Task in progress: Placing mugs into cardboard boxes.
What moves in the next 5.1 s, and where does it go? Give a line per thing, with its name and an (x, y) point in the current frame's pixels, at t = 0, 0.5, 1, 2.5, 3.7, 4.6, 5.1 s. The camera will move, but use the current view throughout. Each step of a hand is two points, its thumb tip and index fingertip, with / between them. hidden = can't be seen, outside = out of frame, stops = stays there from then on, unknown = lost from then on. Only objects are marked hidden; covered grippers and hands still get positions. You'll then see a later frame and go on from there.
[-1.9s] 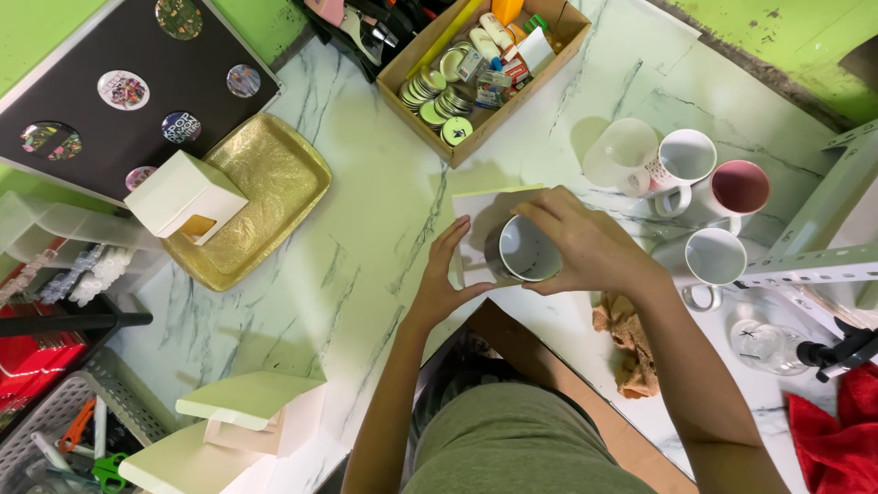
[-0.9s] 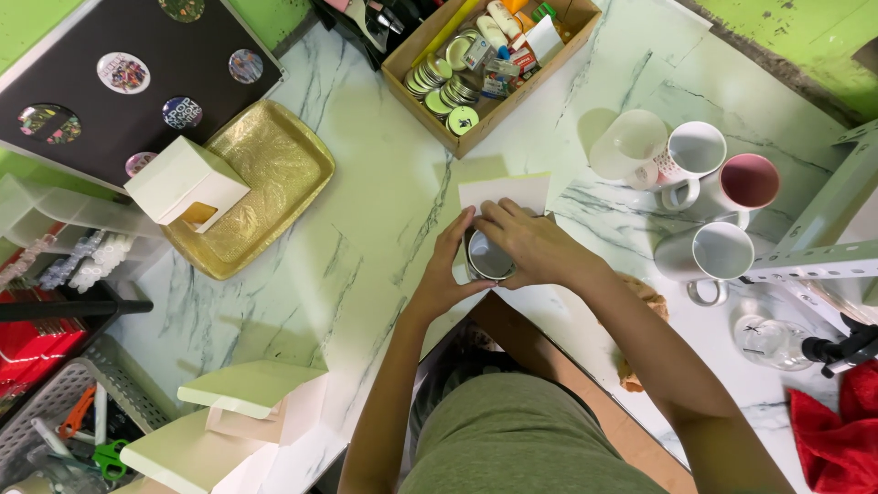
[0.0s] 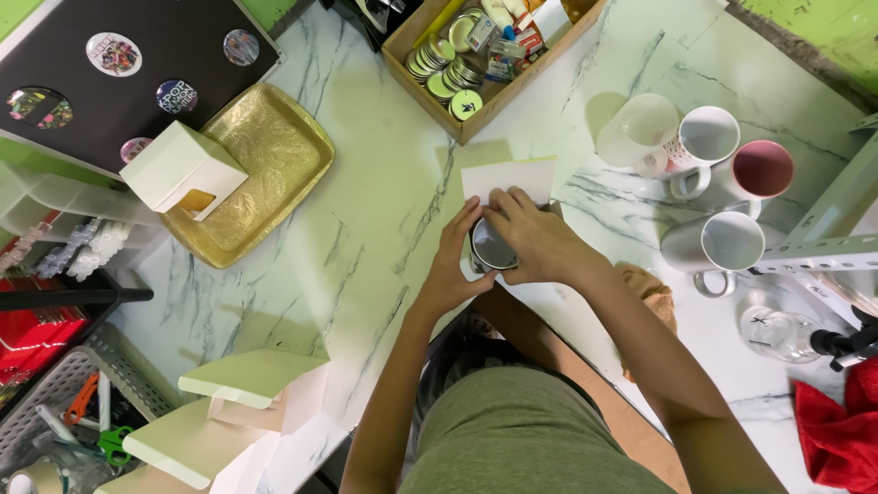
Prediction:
white cardboard mug box: (509, 203) (511, 203) (520, 236) stops
left hand: (495, 273)/(481, 207) (492, 271)/(485, 209) (491, 276)/(476, 235) (496, 270)/(494, 261) (508, 270)/(507, 261) (497, 272)/(500, 265) (486, 275)/(491, 271)
right hand: (510, 274)/(487, 212) (502, 271)/(491, 223) (581, 225)/(580, 213) (551, 270)/(537, 248) (525, 272)/(532, 260) (541, 272)/(540, 262) (558, 269)/(551, 260)

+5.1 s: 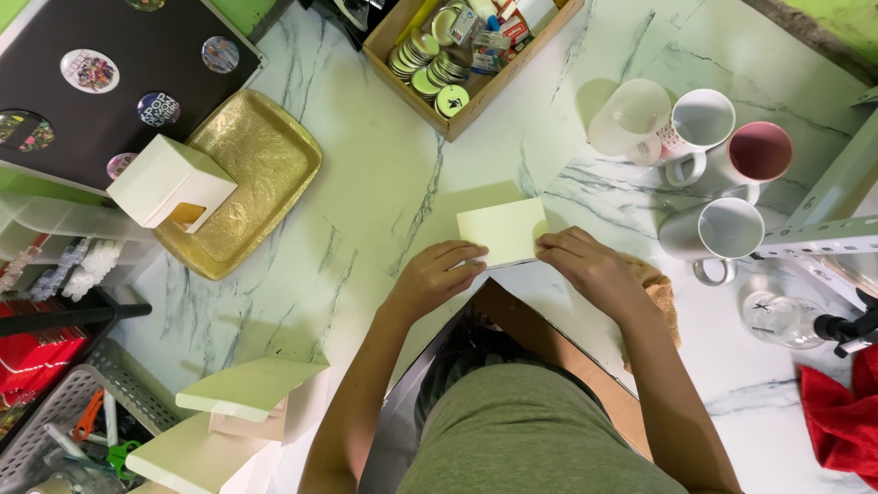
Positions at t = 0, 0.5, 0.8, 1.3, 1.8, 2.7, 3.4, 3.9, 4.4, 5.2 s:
white cardboard mug box: (502, 233) (502, 229) (503, 229) (488, 238) (312, 255) (182, 223) (193, 218) (190, 222) (206, 225) (206, 225)
white cardboard mug box: (261, 398) (261, 398) (261, 398) (261, 398) (261, 398) (261, 398) (261, 398) (261, 398) (261, 398) (275, 428)
left hand: (474, 270)/(479, 266) (482, 269)/(479, 267) (486, 267)/(479, 258) (471, 279)/(456, 264) (322, 297)/(286, 288) (187, 247)/(144, 260) (154, 228)/(129, 229) (153, 238)/(118, 237) (301, 293)/(254, 281) outside
right hand: (549, 261)/(540, 253) (539, 262)/(535, 250) (523, 270)/(527, 232) (494, 272)/(503, 195) (328, 280)/(291, 211) (211, 238)/(157, 174) (171, 198)/(169, 163) (182, 199)/(181, 163) (290, 276)/(264, 241) (296, 470)/(254, 452)

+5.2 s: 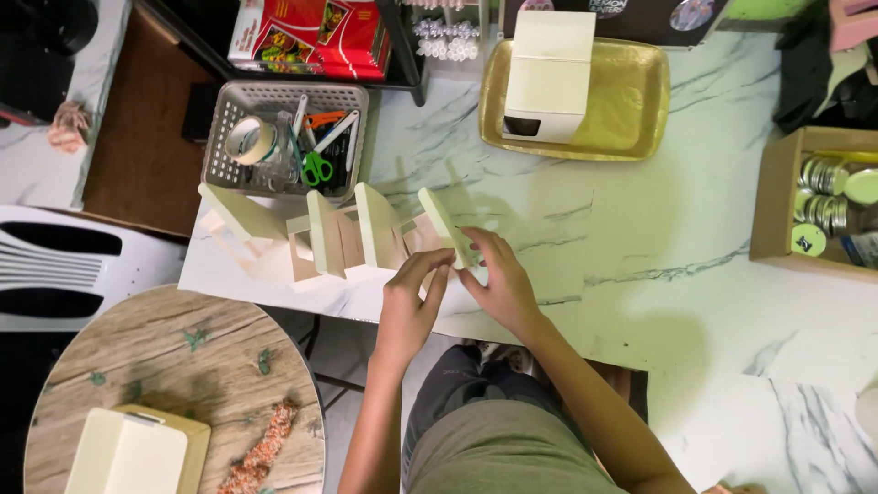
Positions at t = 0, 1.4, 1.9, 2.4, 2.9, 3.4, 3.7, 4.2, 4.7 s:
white cardboard mug box: (439, 236) (739, 323) (739, 341) (765, 356) (753, 347) (763, 326) (769, 325) (782, 348) (782, 358)
silver mug: outside outside outside outside outside outside outside (863, 381) outside
left hand: (448, 271)/(450, 250) (734, 297)/(774, 253) (757, 337)/(789, 293) (776, 361)/(827, 336) (765, 362)/(822, 318) (747, 366)/(826, 309) (743, 369)/(826, 307) (736, 369)/(813, 303) (745, 373)/(814, 306)
right hand: (460, 273)/(465, 232) (832, 388)/outside (877, 462)/outside outside outside (823, 397)/outside (783, 407)/(861, 351) (759, 386)/(806, 333) (758, 385)/(802, 337)

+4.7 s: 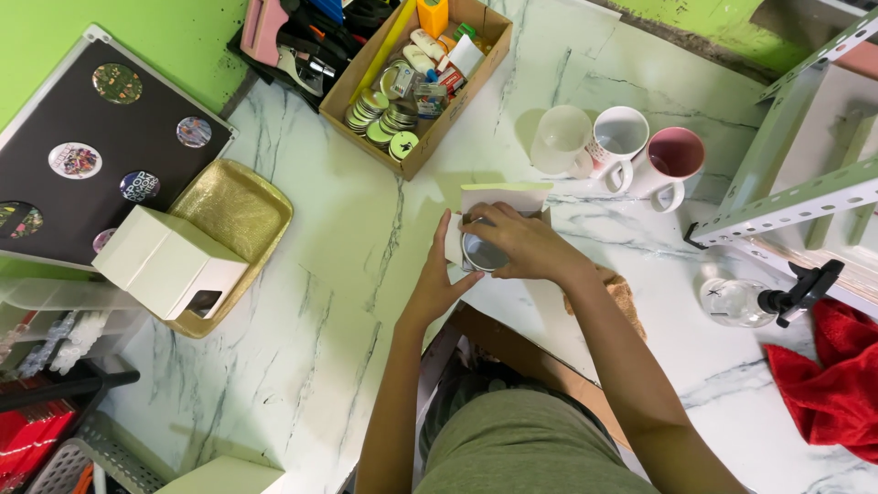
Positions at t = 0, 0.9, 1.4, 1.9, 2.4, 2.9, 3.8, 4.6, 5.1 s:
white cardboard mug box: (503, 217) (508, 229) (508, 233) (504, 235) (508, 232) (512, 233) (513, 236) (513, 232) (498, 240)
silver mug: (484, 247) (504, 232) (504, 232) (504, 232) (504, 232) hidden hidden hidden hidden
left hand: (485, 277)/(447, 211) (479, 261)/(474, 228) (480, 253)/(450, 208) (475, 260)/(456, 227) (476, 248)/(476, 228) (483, 261)/(484, 249) (482, 262)/(485, 256) (494, 263)/(483, 254) (486, 275)/(464, 255)
right hand: (494, 277)/(464, 234) (548, 231)/(540, 216) (525, 248)/(555, 210) (535, 264)/(544, 225) (542, 252)/(546, 235) (537, 265)/(542, 251) (542, 266)/(543, 258) (528, 273)/(535, 246) (509, 273)/(523, 201)

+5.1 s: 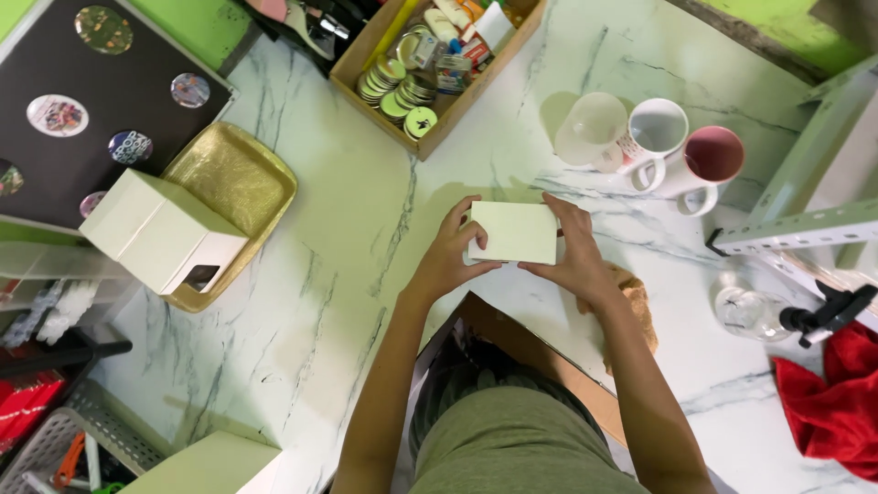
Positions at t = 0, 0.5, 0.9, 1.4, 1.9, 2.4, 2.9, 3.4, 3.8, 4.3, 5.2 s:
white cardboard mug box: (513, 233) (359, 240) (186, 158) (171, 140) (176, 146) (176, 146) (181, 147) (179, 150) (175, 149) (177, 150) (186, 163)
left hand: (497, 269)/(477, 246) (362, 278)/(331, 270) (194, 197)/(119, 168) (188, 180)/(104, 151) (190, 178)/(100, 141) (191, 181)/(103, 147) (182, 183)/(102, 144) (185, 188)/(113, 154) (180, 183)/(107, 154) (175, 182)/(104, 151) (158, 483)/(107, 480)
right hand: (521, 268)/(543, 194) (384, 260)/(358, 195) (213, 179)/(178, 113) (196, 146)/(140, 98) (212, 165)/(142, 99) (215, 167)/(139, 97) (229, 168)/(176, 106) (217, 176)/(168, 106) (205, 176)/(165, 111) (211, 177)/(174, 116) (207, 465)/(146, 452)

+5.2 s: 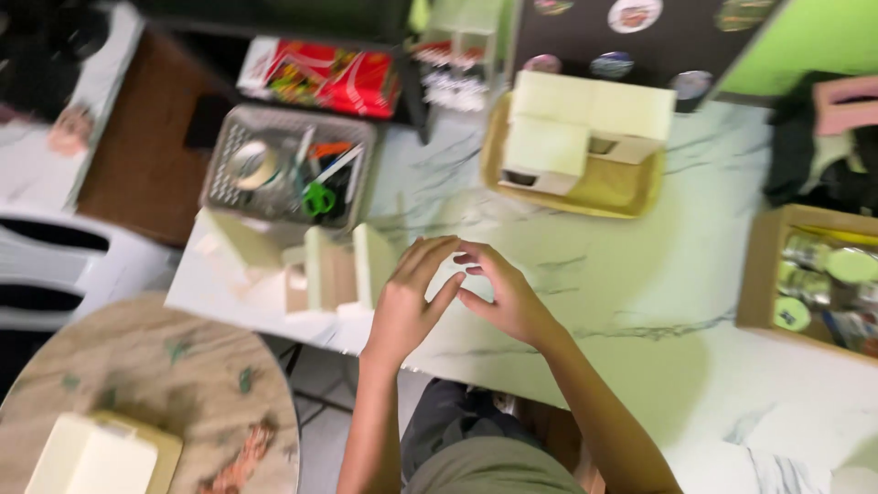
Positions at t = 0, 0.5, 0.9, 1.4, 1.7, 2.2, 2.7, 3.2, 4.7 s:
white cardboard mug box: (370, 270) (366, 275) (442, 294) (615, 349) (717, 400) (769, 444) (768, 442) (759, 427) (770, 435)
frosted glass mug: outside outside outside outside outside outside outside outside (743, 433)
left hand: (462, 276)/(456, 239) (329, 335)/(321, 315) (413, 320)/(412, 301) (613, 359)/(646, 336) (718, 408)/(767, 395) (799, 451)/(874, 439) (806, 480)/outside (784, 466)/(861, 417) (738, 442)/(839, 420)
right hand: (457, 292)/(456, 242) (356, 334)/(341, 299) (476, 293)/(468, 285) (699, 378)/(695, 370) (805, 463)/(845, 450) outside outside outside outside/(800, 449)

